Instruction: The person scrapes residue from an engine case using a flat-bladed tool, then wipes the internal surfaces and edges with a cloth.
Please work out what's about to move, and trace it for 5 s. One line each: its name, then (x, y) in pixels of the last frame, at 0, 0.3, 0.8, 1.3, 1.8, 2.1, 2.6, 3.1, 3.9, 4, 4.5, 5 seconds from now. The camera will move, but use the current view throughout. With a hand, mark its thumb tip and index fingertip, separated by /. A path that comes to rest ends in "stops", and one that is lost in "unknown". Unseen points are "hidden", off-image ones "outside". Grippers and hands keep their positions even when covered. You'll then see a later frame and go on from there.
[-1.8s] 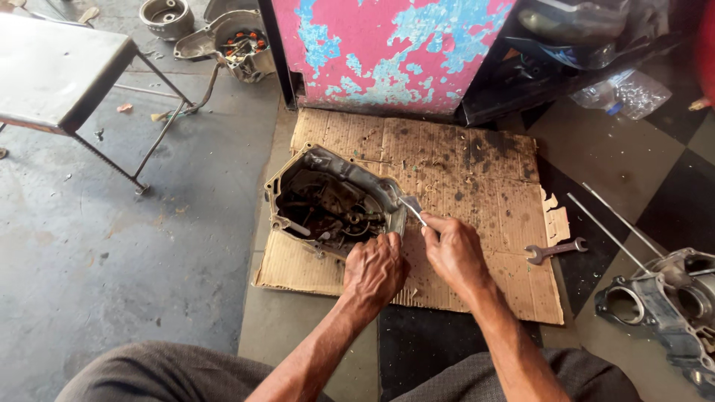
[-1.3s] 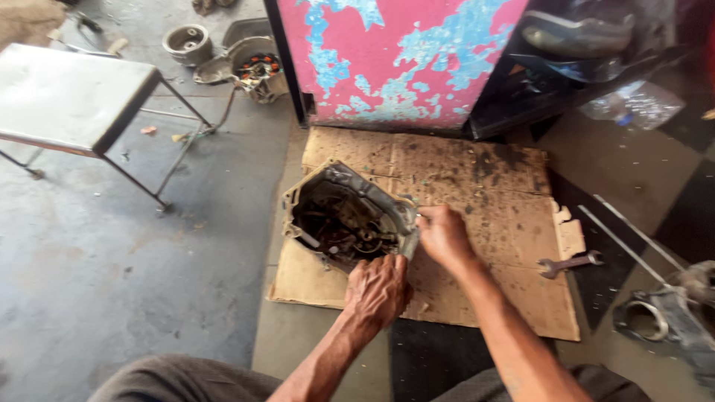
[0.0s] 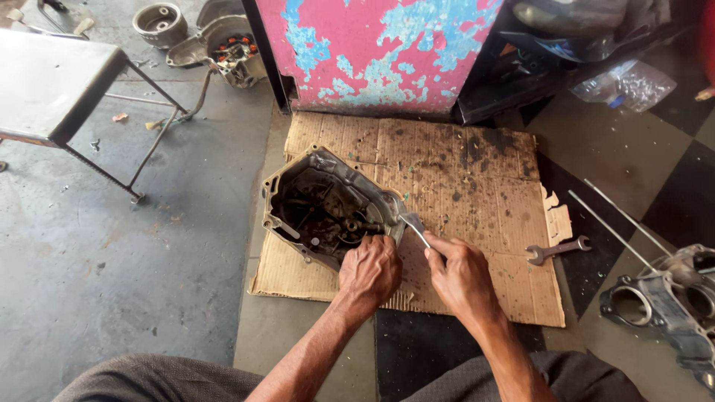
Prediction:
flat-bladed metal scraper: (418, 230) (418, 230) (416, 226) (413, 224) (412, 214) (409, 210) (416, 212) (415, 215) (404, 166) (449, 131) (468, 225) (440, 217)
left hand: (392, 258)/(384, 252) (392, 259)/(384, 252) (390, 259)/(384, 250) (388, 258)/(382, 251) (389, 258)/(384, 248) (389, 259)/(384, 247) (389, 262)/(383, 249) (389, 263)/(382, 253) (392, 262)/(386, 248) (394, 263)/(387, 244) (357, 213)/(364, 219) (357, 243)/(353, 219)
right hand: (427, 250)/(428, 230) (426, 251)/(426, 233) (425, 251)/(426, 233) (423, 250)/(424, 229) (427, 238)/(424, 221) (422, 231)/(420, 212) (422, 227)/(418, 211) (423, 233)/(422, 215) (397, 189)/(397, 194) (426, 166)/(430, 174) (459, 244)/(458, 252) (440, 233)/(433, 235)

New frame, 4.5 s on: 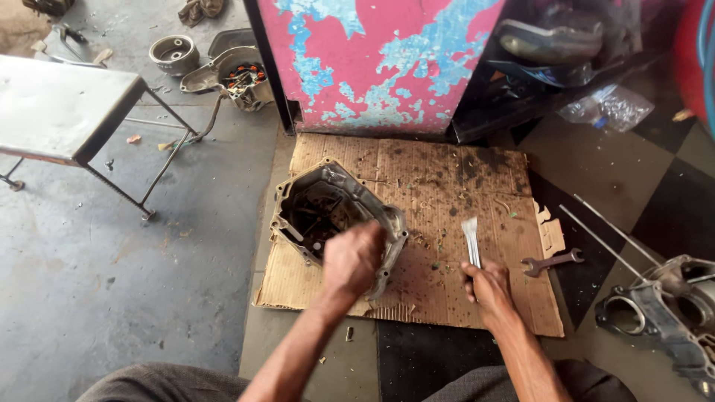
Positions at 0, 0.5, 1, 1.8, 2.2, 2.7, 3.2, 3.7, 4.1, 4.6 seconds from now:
metal engine case: (335, 219) (335, 219) (335, 219) (335, 219) (335, 219) (335, 219) (363, 219) (387, 208) (389, 202) (390, 196)
flat-bladed metal scraper: (473, 246) (447, 236) (452, 236) (450, 237) (453, 231) (449, 231) (424, 209) (447, 201) (452, 205) (459, 211)
left hand: (373, 226)/(378, 233) (372, 254)/(369, 231) (356, 211)/(357, 195) (382, 229)/(382, 229) (397, 209)/(396, 211) (382, 215)/(378, 173) (340, 226)/(343, 235) (384, 210)/(339, 179) (426, 276)/(410, 262) (407, 274)/(403, 249)
right hand: (464, 264)/(463, 271) (447, 251)/(440, 253) (452, 255)/(447, 254) (452, 257)/(448, 257) (452, 254)/(450, 253) (445, 253)/(446, 248) (420, 234)/(423, 234) (453, 220)/(451, 222) (456, 224)/(458, 215) (468, 235)/(471, 214)

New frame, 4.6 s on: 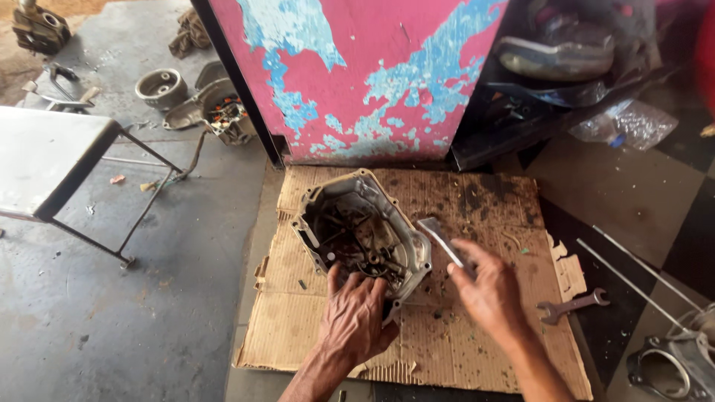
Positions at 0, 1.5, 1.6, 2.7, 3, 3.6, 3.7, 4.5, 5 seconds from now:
flat-bladed metal scraper: (445, 245) (426, 239) (426, 239) (428, 244) (427, 244) (446, 237) (446, 236) (448, 243) (449, 242)
left hand: (388, 326)/(382, 297) (328, 249)/(300, 257) (329, 258)/(304, 260) (316, 263)/(315, 273) (316, 258)/(313, 271) (364, 248)/(410, 264) (355, 243)/(411, 261) (295, 222)/(352, 222) (268, 215)/(286, 202)
right hand: (456, 271)/(458, 246) (439, 262)/(432, 258) (439, 262)/(432, 259) (437, 265)/(431, 259) (437, 262)/(430, 259) (454, 259)/(448, 249) stops

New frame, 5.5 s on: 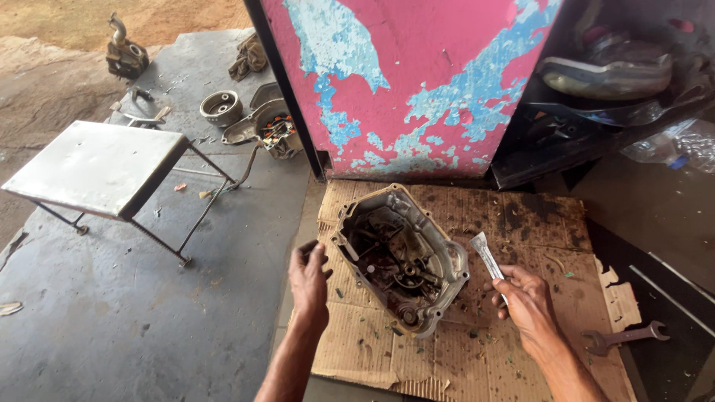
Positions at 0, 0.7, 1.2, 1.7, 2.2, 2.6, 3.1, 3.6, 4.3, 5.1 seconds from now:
flat-bladed metal scraper: (489, 261) (491, 258) (487, 261) (483, 257) (491, 270) (523, 294) stops
stained tan cloth: hidden hidden hidden hidden (227, 116) (525, 285) (493, 254) (504, 244) (408, 289) (408, 306)
left hand: (320, 246)/(318, 242) (75, 267)/(89, 244) (307, 234)/(316, 219) (317, 234)/(323, 221) (212, 175)/(218, 152) (539, 224)/(542, 191) (353, 222)/(352, 203) (424, 251)/(499, 257) (365, 216)/(430, 206) (377, 208)/(448, 202)
right hand: (495, 281)/(490, 273) (498, 279)/(495, 270) (494, 281)/(492, 273) (487, 278)/(482, 273) (492, 281)/(505, 264) (466, 264)/(490, 216) (549, 192)/(529, 182) (442, 183)/(464, 160) (415, 258)/(434, 235) (363, 283)/(394, 258)

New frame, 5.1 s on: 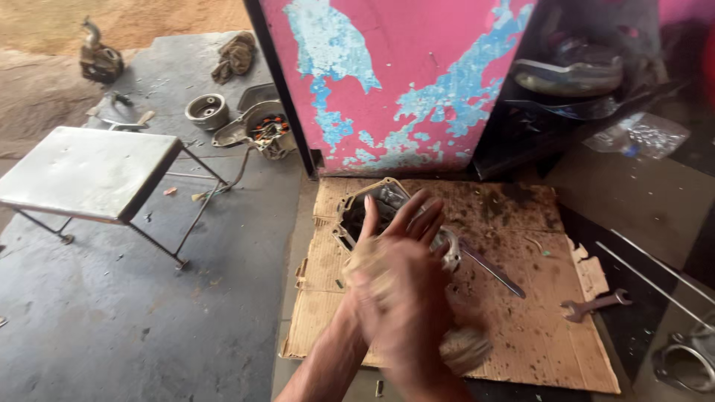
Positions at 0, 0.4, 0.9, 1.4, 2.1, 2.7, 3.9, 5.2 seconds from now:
stained tan cloth: (397, 290) (367, 300) (383, 296) (380, 283) (434, 244) (426, 289) (392, 269) (420, 218)
left hand: (362, 205)/(425, 197) (338, 205)/(395, 196) (323, 187)/(392, 172) (336, 200)/(421, 185) (372, 213)/(442, 215) (375, 219)/(417, 201) (369, 215)/(406, 210) (410, 245)/(404, 195)
right hand: (355, 273)/(382, 248) (368, 298)/(375, 272) (386, 291)/(392, 270) (381, 290)/(396, 254) (430, 196)/(437, 181) (423, 232)/(425, 225) (386, 213)/(390, 199) (442, 222)/(425, 224)

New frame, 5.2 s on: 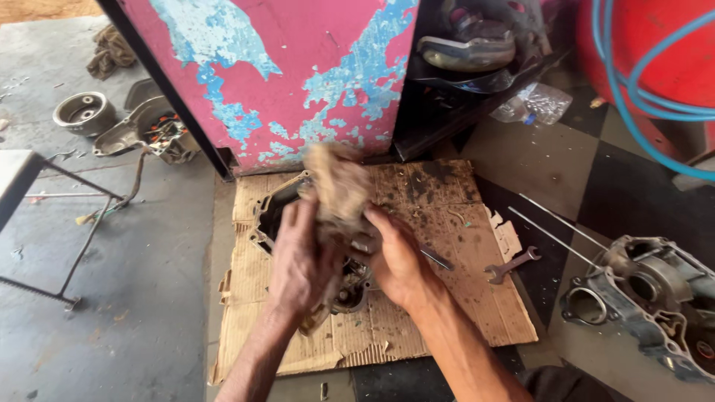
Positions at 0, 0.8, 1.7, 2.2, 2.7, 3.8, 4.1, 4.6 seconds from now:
metal engine case: (302, 232) (302, 232) (318, 241) (310, 236) (310, 237) (316, 238) (316, 238) (306, 241)
flat-bladed metal scraper: (433, 257) (402, 239) (420, 241) (409, 251) (406, 265) (380, 286) (380, 298) (377, 288)
stained tan cloth: (336, 212) (196, 313) (181, 338) stops
left hand: (335, 240)/(320, 189) (197, 304)/(197, 283) (350, 315)/(339, 301) (356, 305)/(342, 289) (355, 307)/(342, 291) (348, 307)/(343, 296) stops
right hand: (365, 210)/(349, 215) (414, 266)/(423, 241) (424, 260)/(427, 260) (416, 279)/(419, 272) (415, 288)/(412, 284) (393, 313)/(394, 291) (394, 324)/(397, 304) (390, 311)/(394, 293)

